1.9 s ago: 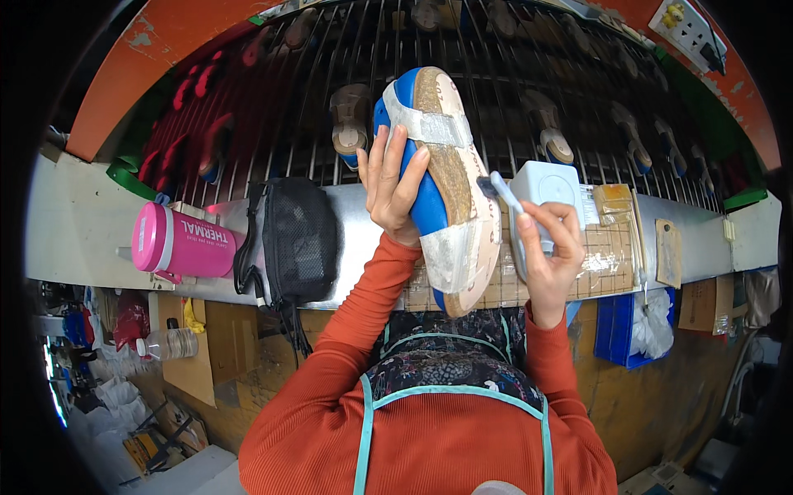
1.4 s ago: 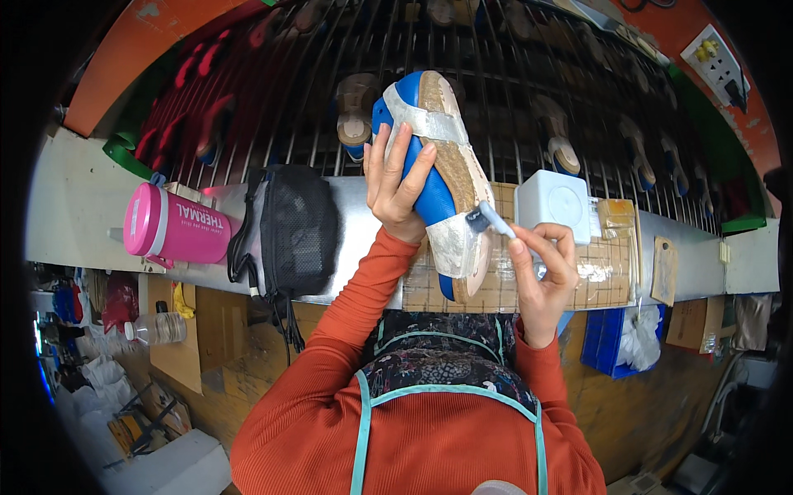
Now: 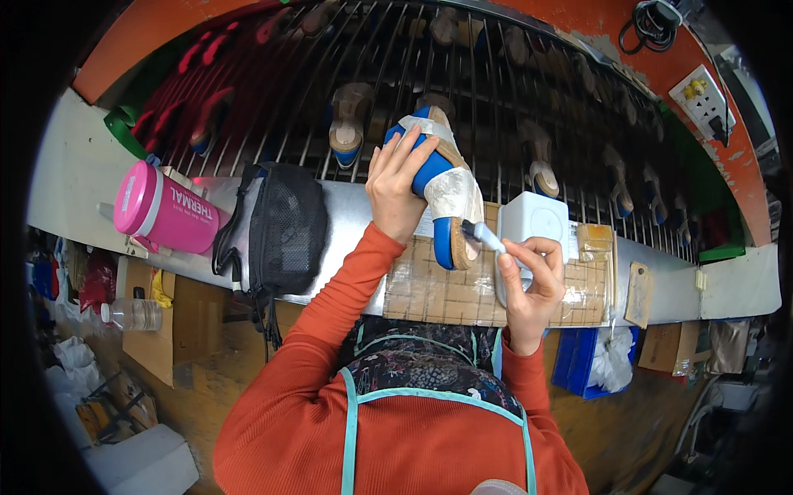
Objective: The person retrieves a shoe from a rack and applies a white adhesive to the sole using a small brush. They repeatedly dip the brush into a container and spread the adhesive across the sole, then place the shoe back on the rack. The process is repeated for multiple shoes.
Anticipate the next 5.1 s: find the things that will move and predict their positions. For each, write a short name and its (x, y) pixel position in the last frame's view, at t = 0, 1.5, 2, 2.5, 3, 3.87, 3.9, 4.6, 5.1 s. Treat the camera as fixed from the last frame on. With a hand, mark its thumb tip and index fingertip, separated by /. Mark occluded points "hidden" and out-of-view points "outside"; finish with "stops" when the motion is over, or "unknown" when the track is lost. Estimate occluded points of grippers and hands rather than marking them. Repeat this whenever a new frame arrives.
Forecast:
small white-handled glue brush: (491, 240) (477, 248) (500, 291) (536, 298) (528, 278) (490, 232) (489, 234) (487, 254) (481, 236)
wedge sandal on blue last: (442, 188) (448, 256) (441, 267) (379, 254) (444, 255) (453, 263) (453, 263) (456, 245) (452, 237)
left hand: (437, 177)/(437, 137) (433, 324)/(466, 287) (428, 329)/(461, 280) (315, 196)/(418, 199) (412, 213)/(449, 216) (434, 247)/(451, 245) (434, 246)/(452, 244) (433, 197)/(461, 206) (433, 192)/(457, 215)
right hand: (499, 254)/(506, 239) (489, 257)/(490, 242) (515, 291)/(518, 279) (542, 309)/(544, 305) (532, 292)/(534, 282) (507, 247)/(516, 233) (507, 249)/(515, 235) (501, 266)/(507, 253) (493, 252)/(501, 238)

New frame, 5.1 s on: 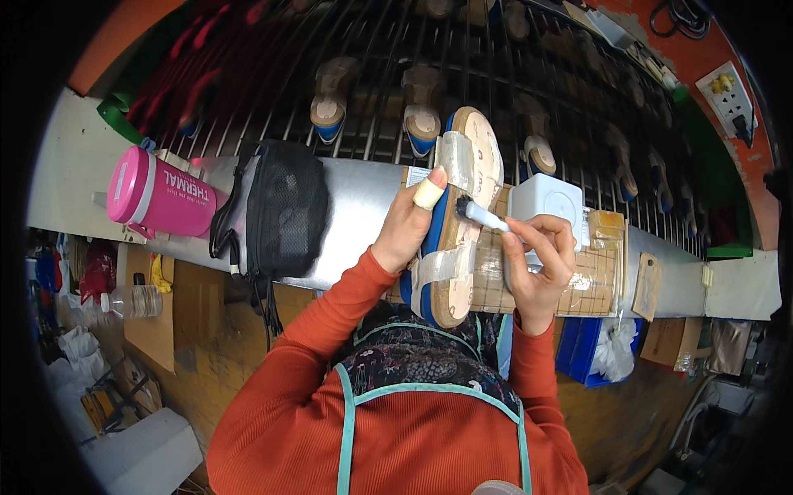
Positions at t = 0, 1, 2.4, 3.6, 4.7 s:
small white-handled glue brush: (487, 218) (490, 234) (420, 267) (447, 204) (320, 97)
wedge sandal on blue last: (456, 218) (451, 189) (410, 255) (412, 207) (244, 90)
wedge sandal on blue last: (331, 98) (331, 98) (331, 98) (331, 98) (315, 88)
left hand: (436, 170)/(462, 194) (430, 125)/(461, 156) (423, 218)/(455, 249) (363, 157)/(424, 168) (213, 100)/(236, 78)
right hand: (500, 236)/(509, 221) (506, 247)/(509, 236) (447, 258)/(439, 242) (471, 221)/(472, 204) (310, 112)/(334, 113)

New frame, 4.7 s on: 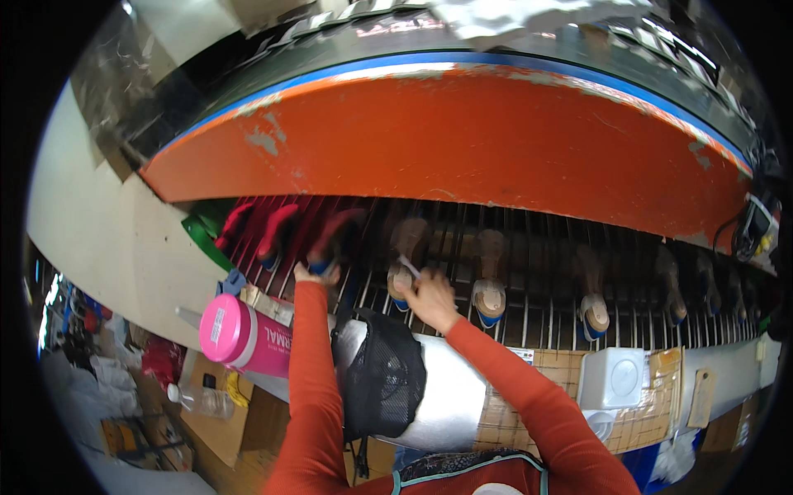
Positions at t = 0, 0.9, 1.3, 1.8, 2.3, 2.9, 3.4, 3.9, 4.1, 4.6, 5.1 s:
small white-handled glue brush: (410, 267) (623, 422) (609, 434) (601, 433) (606, 431) (600, 386) (586, 408) (608, 391) (578, 426) (571, 411) (568, 412)
wedge sandal on blue last: (405, 257) (532, 431) (557, 482) (527, 449) (563, 438) (549, 438) (545, 440) (552, 443) (542, 437) (533, 436) (534, 430)
left hand: (302, 245)/(324, 227) (500, 450)/(533, 378) outside/(525, 414) (519, 441)/(497, 399) (556, 411)/(558, 398) (541, 417)/(549, 411) (540, 412)/(552, 407) (546, 406)/(556, 396) (537, 401)/(544, 391) (529, 407)/(542, 406) (528, 397)/(539, 396)
right hand: (402, 284)/(423, 282) (579, 455)/(598, 433) (615, 445)/(616, 445) (609, 438)/(605, 443) (613, 441)/(624, 434) (606, 401)/(618, 392) (603, 417)/(612, 409) (614, 410)/(625, 398) (589, 430)/(595, 421) (584, 426)/(595, 416) (583, 424)/(593, 413)

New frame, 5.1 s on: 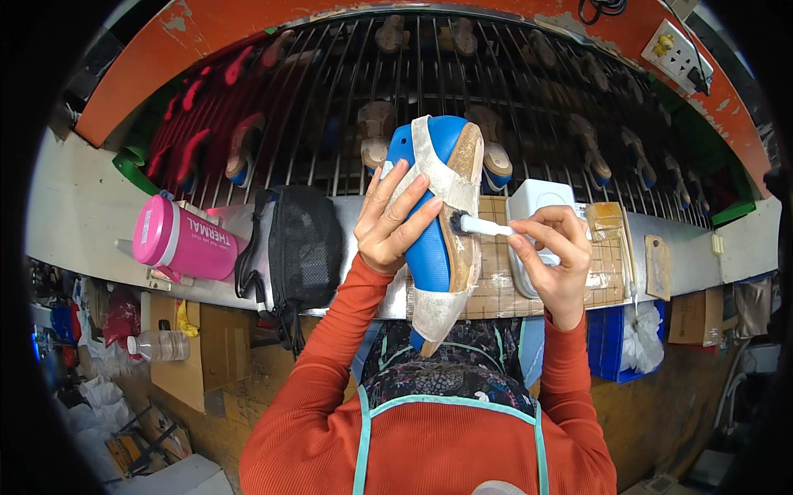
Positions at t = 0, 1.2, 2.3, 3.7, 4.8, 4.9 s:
small white-handled glue brush: (486, 226) (491, 259) (494, 260) (475, 211) (497, 254) (539, 277)
wedge sandal on blue last: (440, 230) (428, 200) (433, 189) (453, 204) (461, 271) (451, 266)
left hand: (436, 215)/(442, 200) (423, 181)/(411, 157) (423, 171)/(412, 135) (450, 226)/(441, 190) (453, 338)/(487, 291) (447, 330)/(477, 260)
right hand: (508, 242)/(516, 225) (499, 269)/(500, 257) (501, 268)/(504, 254) (491, 221)/(494, 204) (516, 260)/(519, 247) (545, 284)/(549, 274)

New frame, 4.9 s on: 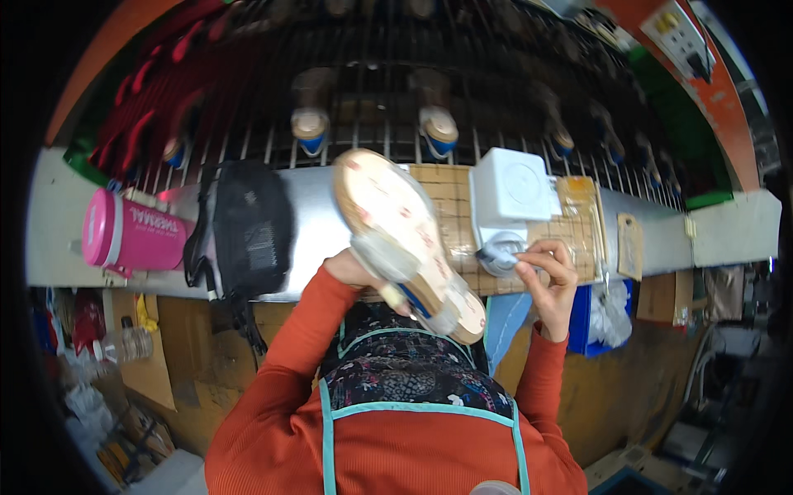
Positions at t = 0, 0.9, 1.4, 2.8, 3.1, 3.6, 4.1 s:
small white-handled glue brush: (506, 256) (496, 244) (444, 196) (453, 182) (437, 213) (442, 239) (438, 251)
wedge sandal on blue last: (406, 245) (413, 235) (415, 231) (416, 209) (407, 197) (408, 173) (382, 176)
left hand: (404, 317)/(436, 238) (375, 198)/(417, 199) (393, 228)/(409, 211) (384, 175)/(420, 186) (372, 163)/(409, 166) (374, 133)/(409, 134) (346, 134)/(385, 139)
right hand: (512, 263)/(517, 253) (510, 258)/(512, 249) (466, 216)/(471, 201) (471, 204)/(481, 189) (454, 229)/(462, 212) (463, 249)/(468, 232) (455, 256)/(459, 239)

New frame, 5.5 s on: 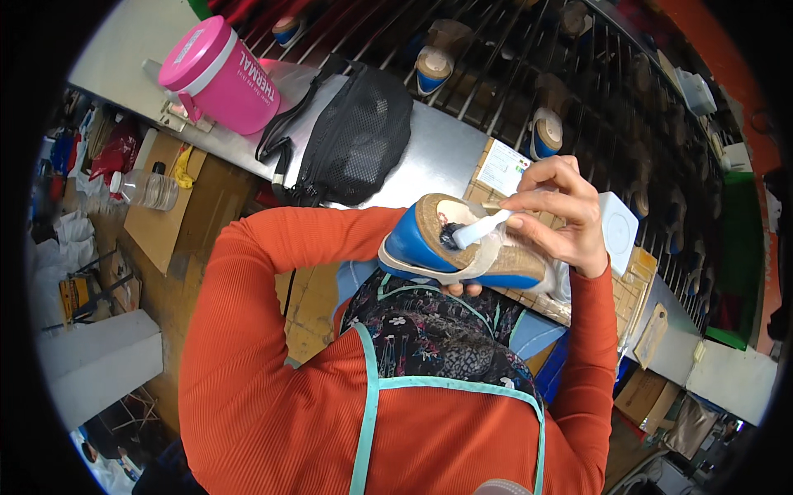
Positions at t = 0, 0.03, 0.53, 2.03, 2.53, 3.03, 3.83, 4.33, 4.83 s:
small white-handled glue brush: (480, 229) (478, 230) (515, 218) (504, 72) (438, 43) (658, 184) (576, 294) (607, 279) (588, 210)
wedge sandal on blue last: (461, 247) (459, 250) (464, 246) (355, 10) (348, 22) (375, 8) stops
wedge sandal on blue last: (439, 57) (439, 57) (439, 57) (439, 57) (431, 54) (523, 133) (511, 223) (539, 233) (527, 218)
left hand: (475, 200)/(505, 251) (472, 203)/(503, 258) (471, 198)/(506, 251) outside/(376, 5) (298, 28)/(328, 41) (517, 118)/(543, 117) (587, 233)/(592, 150) (562, 217)/(579, 194) (534, 201)/(550, 184)
right hand: (510, 225)/(509, 202) (505, 226)/(503, 203) (538, 219)/(541, 200) (505, 82)/(494, 100) (410, 63)/(441, 57) (572, 230)/(608, 195) (579, 308)/(582, 310) (602, 297)/(610, 292) (591, 233)/(604, 225)

